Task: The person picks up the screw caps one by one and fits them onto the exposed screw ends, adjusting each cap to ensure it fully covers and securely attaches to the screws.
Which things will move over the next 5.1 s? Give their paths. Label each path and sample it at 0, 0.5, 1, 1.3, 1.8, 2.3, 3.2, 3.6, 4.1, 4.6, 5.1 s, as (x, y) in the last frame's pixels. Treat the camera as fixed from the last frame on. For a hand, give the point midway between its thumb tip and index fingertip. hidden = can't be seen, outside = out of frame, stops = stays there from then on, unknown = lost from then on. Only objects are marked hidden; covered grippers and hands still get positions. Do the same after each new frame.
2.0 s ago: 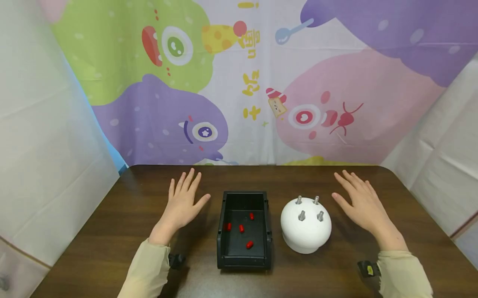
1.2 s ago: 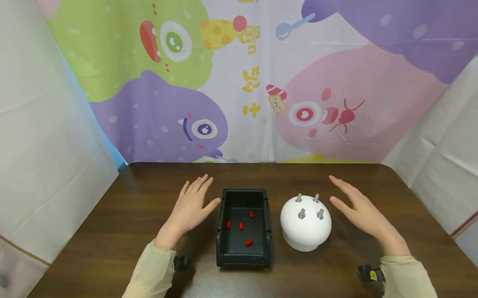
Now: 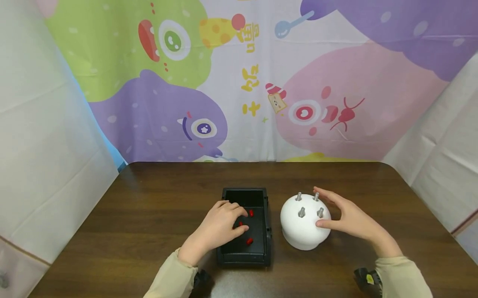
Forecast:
small red screw cap: (249, 242) hidden hidden hidden hidden hidden hidden hidden hidden hidden (274, 203)
left hand: (245, 219) (249, 231) (248, 236) (247, 238) (246, 235) (247, 229) (248, 225) (252, 221) (258, 215) (265, 208) (270, 202)

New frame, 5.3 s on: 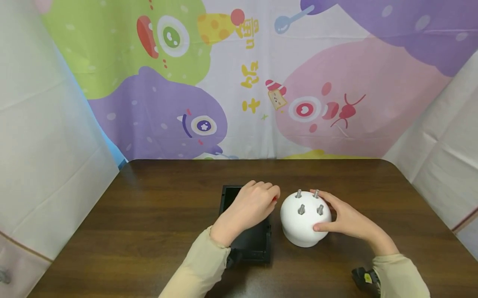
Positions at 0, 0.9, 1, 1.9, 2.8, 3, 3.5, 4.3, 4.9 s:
small red screw cap: (276, 199) (287, 191) (289, 190) (300, 188) (309, 186) (311, 186) (315, 188) (317, 189) (319, 190)
left hand: (271, 198) (283, 191) (285, 190) (294, 186) (303, 184) (305, 184) (309, 185) (312, 185) (313, 186)

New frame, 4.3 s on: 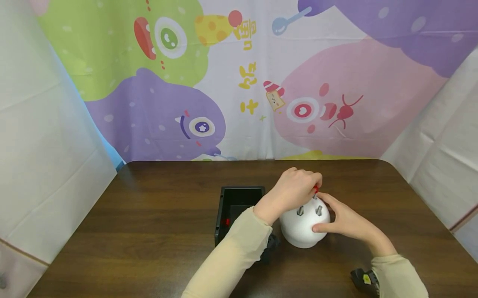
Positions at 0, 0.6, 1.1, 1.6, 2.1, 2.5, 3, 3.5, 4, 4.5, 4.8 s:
left hand: (311, 186) (312, 187) (313, 188) (313, 188) (312, 189) (312, 190) (312, 189) (311, 189) (309, 190) (301, 188) (294, 187)

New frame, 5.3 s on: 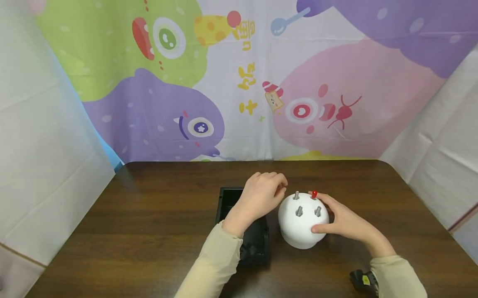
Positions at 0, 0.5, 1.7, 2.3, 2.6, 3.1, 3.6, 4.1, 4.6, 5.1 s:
left hand: (280, 185) (267, 186) (255, 196) (255, 200) (253, 204) (251, 208) (250, 209) (248, 212) (247, 210) (248, 204)

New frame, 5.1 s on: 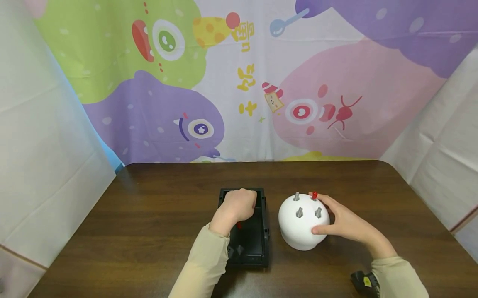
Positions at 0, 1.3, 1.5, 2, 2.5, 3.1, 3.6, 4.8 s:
small red screw cap: hidden hidden hidden hidden hidden (287, 190) (291, 190) (297, 191)
left hand: (248, 205) (260, 191) (264, 189) (272, 187) (277, 188) (283, 187) (287, 188) (293, 187)

